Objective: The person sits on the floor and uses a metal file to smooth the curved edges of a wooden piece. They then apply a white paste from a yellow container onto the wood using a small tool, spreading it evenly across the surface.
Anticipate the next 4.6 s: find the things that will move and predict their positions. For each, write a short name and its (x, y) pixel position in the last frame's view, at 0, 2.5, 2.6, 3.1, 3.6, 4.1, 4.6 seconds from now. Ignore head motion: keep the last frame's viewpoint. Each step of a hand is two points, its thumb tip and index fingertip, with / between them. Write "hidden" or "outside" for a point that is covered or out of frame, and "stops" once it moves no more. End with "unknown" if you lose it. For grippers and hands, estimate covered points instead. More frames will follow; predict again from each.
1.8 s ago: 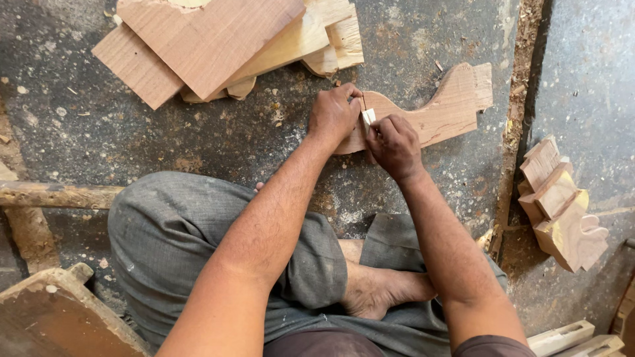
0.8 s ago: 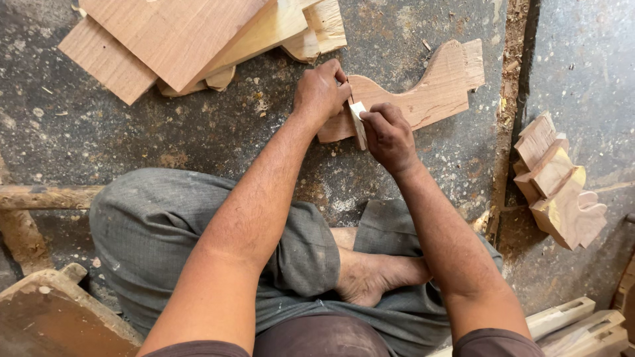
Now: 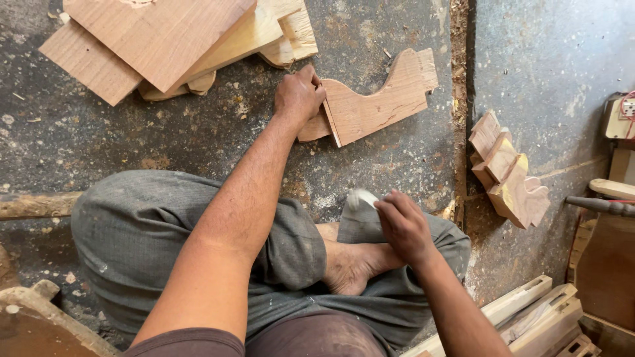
curved wooden piece: (371, 110) (526, 294) stops
strip of white masking tape: (363, 198) hidden hidden (472, 176) stops
yellow glue container: hidden hidden hidden hidden (376, 269) (349, 180) (353, 156)
black lid with tape roll on top: hidden hidden hidden hidden (350, 181) (351, 154) (423, 156)
left hand: (323, 90)/(315, 86) outside outside unknown
right hand: (381, 208)/(381, 202) (444, 195)/(446, 180) (437, 203)/(440, 184) (278, 227)/(269, 203) (337, 243)/(383, 136) (329, 179)/(345, 130) (425, 164)/(425, 117)

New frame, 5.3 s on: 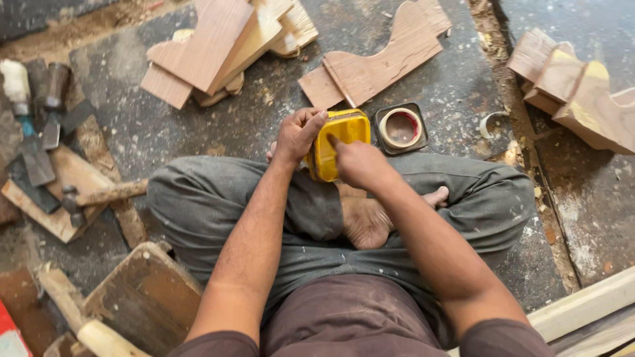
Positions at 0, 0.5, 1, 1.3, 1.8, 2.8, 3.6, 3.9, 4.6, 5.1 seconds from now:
curved wooden piece: (377, 69) (377, 69) (396, 66) (402, 48) (402, 46) (401, 54) (414, 62) (410, 54) (400, 44) (394, 48)
left hand: (324, 116)/(318, 129) (316, 111)/(310, 105) (342, 69)/(340, 64) (343, 61)/(343, 55) (343, 65)/(340, 65) (339, 68)/(339, 66) (353, 69)/(350, 66) (343, 65)/(343, 64) (340, 61)/(340, 64) (342, 59)/(341, 63)
right hand: (344, 163)/(338, 140) (358, 149)/(349, 135) (400, 103)/(389, 86) (378, 73)/(366, 58) (371, 69)/(360, 55) (377, 94)/(366, 77) (374, 105)/(372, 83) (363, 98)/(365, 67) (359, 79)/(357, 58) (372, 81)/(366, 63)

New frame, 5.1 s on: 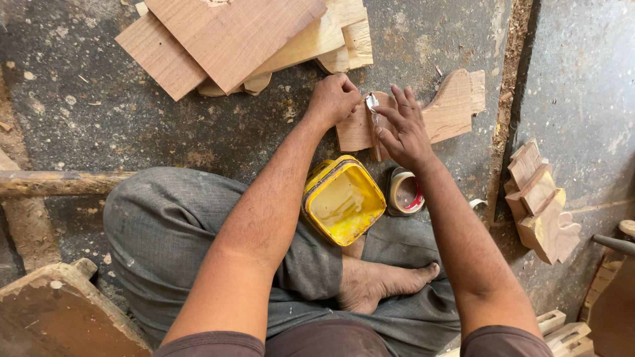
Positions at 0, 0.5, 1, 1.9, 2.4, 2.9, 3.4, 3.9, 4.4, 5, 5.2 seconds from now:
curved wooden piece: (425, 120) (413, 122) (420, 123) (412, 117) (410, 122) (412, 124) (412, 136) (412, 134) (421, 130) stops
left hand: (357, 96)/(353, 98) (352, 97)/(349, 99) (351, 98)/(348, 100) (348, 98)/(345, 99) (349, 98)/(345, 99) (350, 104)/(347, 103) (358, 113)/(357, 112) (354, 115)/(349, 114) (356, 107)/(354, 108) stops
right hand: (380, 131)/(377, 110) (366, 159)/(376, 132) (369, 161)/(372, 129) (366, 170)/(376, 139) (368, 182)/(382, 151) (363, 179)/(376, 147) (372, 155)/(394, 130) (375, 152)/(383, 126) (384, 135)/(372, 115) (378, 134)/(364, 113) (378, 129)/(364, 110)

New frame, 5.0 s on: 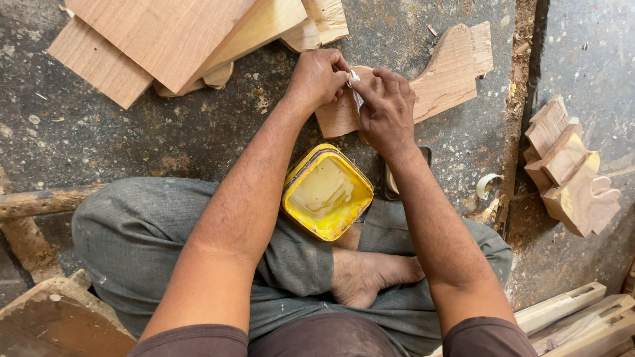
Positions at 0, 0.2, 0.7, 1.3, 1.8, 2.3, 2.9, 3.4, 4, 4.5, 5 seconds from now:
curved wooden piece: (419, 95) (421, 94) (430, 92) (409, 96) (418, 96) (425, 89) (413, 82) (408, 82) (401, 80) (404, 79) (406, 76)
left hand: (345, 74)/(344, 74) (346, 74)/(345, 74) (337, 62)/(340, 60) (346, 67)/(346, 61) (326, 92)/(327, 82) (327, 86)/(330, 78) (319, 93)/(319, 65) (320, 92)/(319, 60) (311, 77)/(315, 58) (317, 71)/(319, 61) (316, 70)/(320, 59)
right hand: (371, 103)/(353, 80) (370, 98)/(352, 77) (383, 89)/(359, 77) (394, 142)/(374, 125) (386, 139)/(380, 111) (364, 109)/(369, 64) (365, 147)/(371, 103) (364, 151)/(380, 108) (363, 145)/(368, 108) (354, 133)/(371, 93) (363, 120)/(371, 85)

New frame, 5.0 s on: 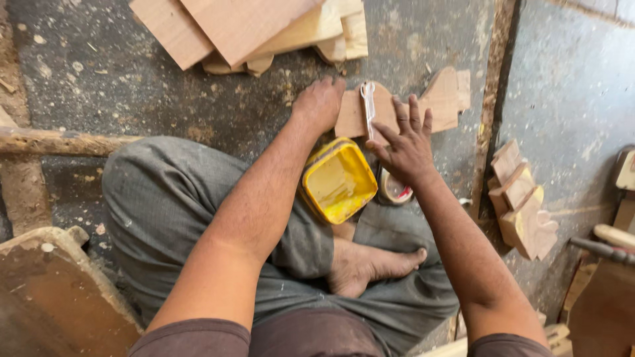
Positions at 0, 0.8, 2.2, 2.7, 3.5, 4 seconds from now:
left hand: (334, 99)/(337, 91) (337, 92)/(340, 84) (347, 91)/(337, 78) (339, 97)/(329, 77) (331, 84)/(334, 68) (322, 85)/(327, 59)
right hand: (370, 145)/(377, 118) (368, 150)/(374, 114) (382, 101)/(360, 84) (377, 123)/(359, 104) (387, 127)/(372, 99) (387, 155)/(371, 130)

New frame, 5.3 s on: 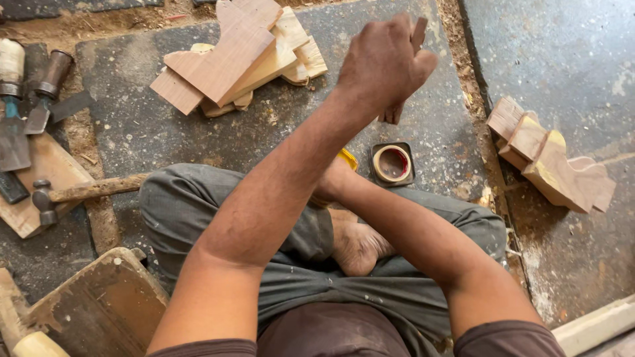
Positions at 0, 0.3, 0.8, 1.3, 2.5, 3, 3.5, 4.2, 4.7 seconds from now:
curved wooden piece: (405, 74) (429, 71) (401, 58) (382, 50) (394, 69) (397, 80) (395, 85) (401, 80) (400, 80)
left hand: (417, 50)/(402, 40) (455, 51)/(438, 16) (435, 22)/outside outside (418, 11)/outside (424, 27)/(423, 3) (424, 22)/(424, 1) (441, 12)/outside (440, 16)/outside
right hand: (300, 177)/(294, 167) (294, 168)/(284, 159) (322, 180)/(310, 168) (425, 104)/(410, 78) (435, 70)/(432, 19) (438, 65)/(427, 21) (420, 94)/(420, 37) (430, 93)/(449, 28) (433, 89)/(428, 28)

